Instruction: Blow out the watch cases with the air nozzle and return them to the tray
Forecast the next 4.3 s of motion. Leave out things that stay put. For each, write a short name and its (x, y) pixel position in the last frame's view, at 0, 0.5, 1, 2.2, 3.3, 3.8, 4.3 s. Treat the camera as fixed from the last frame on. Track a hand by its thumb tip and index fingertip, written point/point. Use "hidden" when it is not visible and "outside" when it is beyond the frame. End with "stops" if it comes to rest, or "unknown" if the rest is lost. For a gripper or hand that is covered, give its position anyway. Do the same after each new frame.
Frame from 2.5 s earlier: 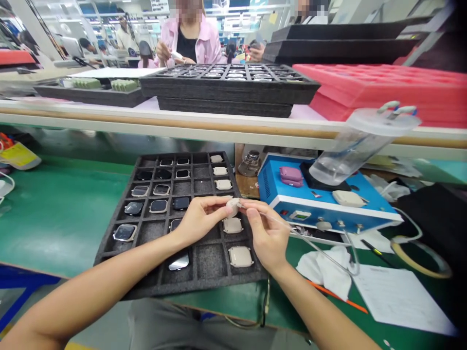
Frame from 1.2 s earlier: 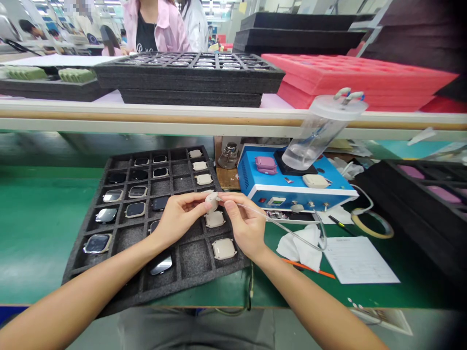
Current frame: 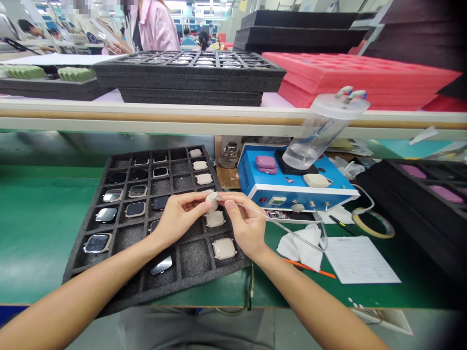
beige watch case: (212, 200) (212, 202) (203, 240) (194, 266) stops
beige watch case: (161, 172) (161, 172) (161, 172) (210, 201) (212, 205) (218, 215) (211, 213)
left hand: (218, 205)/(215, 196) (218, 206)/(218, 196) (205, 231)/(213, 232) (208, 197)/(212, 190) (215, 205)/(219, 196) (217, 215)/(220, 203) (214, 212)/(219, 201)

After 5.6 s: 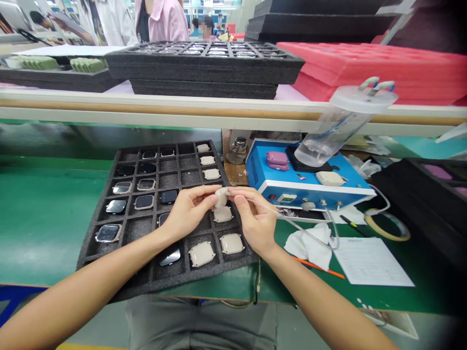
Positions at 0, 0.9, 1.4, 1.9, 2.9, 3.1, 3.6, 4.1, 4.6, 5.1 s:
air nozzle with clear hose: (232, 193) (232, 193) (233, 193) (229, 199) (231, 206) (230, 200) stops
beige watch case: (221, 197) (221, 197) (222, 197) (199, 224) stops
beige watch case: (168, 152) (168, 152) (168, 152) (168, 152) (168, 161) (196, 176) (220, 200) stops
left hand: (224, 198)/(226, 189) (224, 197)/(227, 189) (225, 199)/(226, 189) (204, 223)/(213, 220) (171, 162)/(173, 159) (193, 174)/(197, 172) (226, 206)/(222, 196) stops

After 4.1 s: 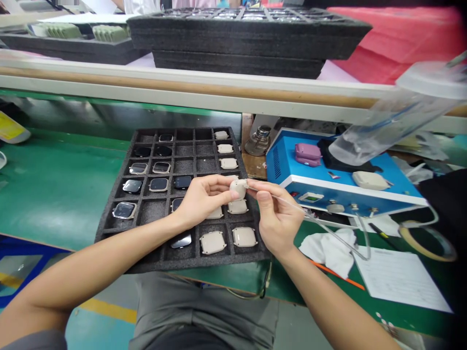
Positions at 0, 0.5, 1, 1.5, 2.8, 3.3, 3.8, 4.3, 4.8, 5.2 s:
beige watch case: (239, 189) (239, 188) (238, 187) (238, 186) (238, 186) (238, 185) (234, 182) (208, 187) (208, 187) hidden
beige watch case: (177, 203) (177, 203) (177, 203) (177, 203) (177, 203) (177, 203) (177, 203) (177, 203) (185, 200) (238, 191)
left hand: (245, 197)/(240, 185) (245, 197)/(241, 184) (244, 196)/(242, 184) (245, 194)/(242, 181) (244, 194)/(242, 182) (244, 194)/(242, 181) (232, 183)/(234, 175) (202, 180)/(210, 173) (185, 203)/(193, 203) (239, 195)/(238, 183)

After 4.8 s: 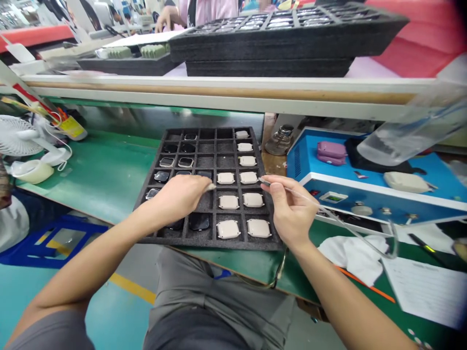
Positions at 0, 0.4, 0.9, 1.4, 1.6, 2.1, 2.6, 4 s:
beige watch case: (207, 188) (256, 181) (251, 181) (251, 181) (251, 181) (252, 179) stops
left hand: (206, 190)/(213, 192) (256, 185)/(256, 175) stops

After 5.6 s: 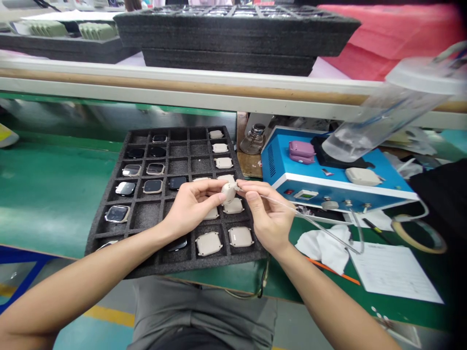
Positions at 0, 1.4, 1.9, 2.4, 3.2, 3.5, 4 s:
air nozzle with clear hose: (240, 189) hidden hidden (235, 198) (241, 188) stops
beige watch case: (228, 192) hidden hidden (226, 201) (228, 189) (228, 189) (215, 181)

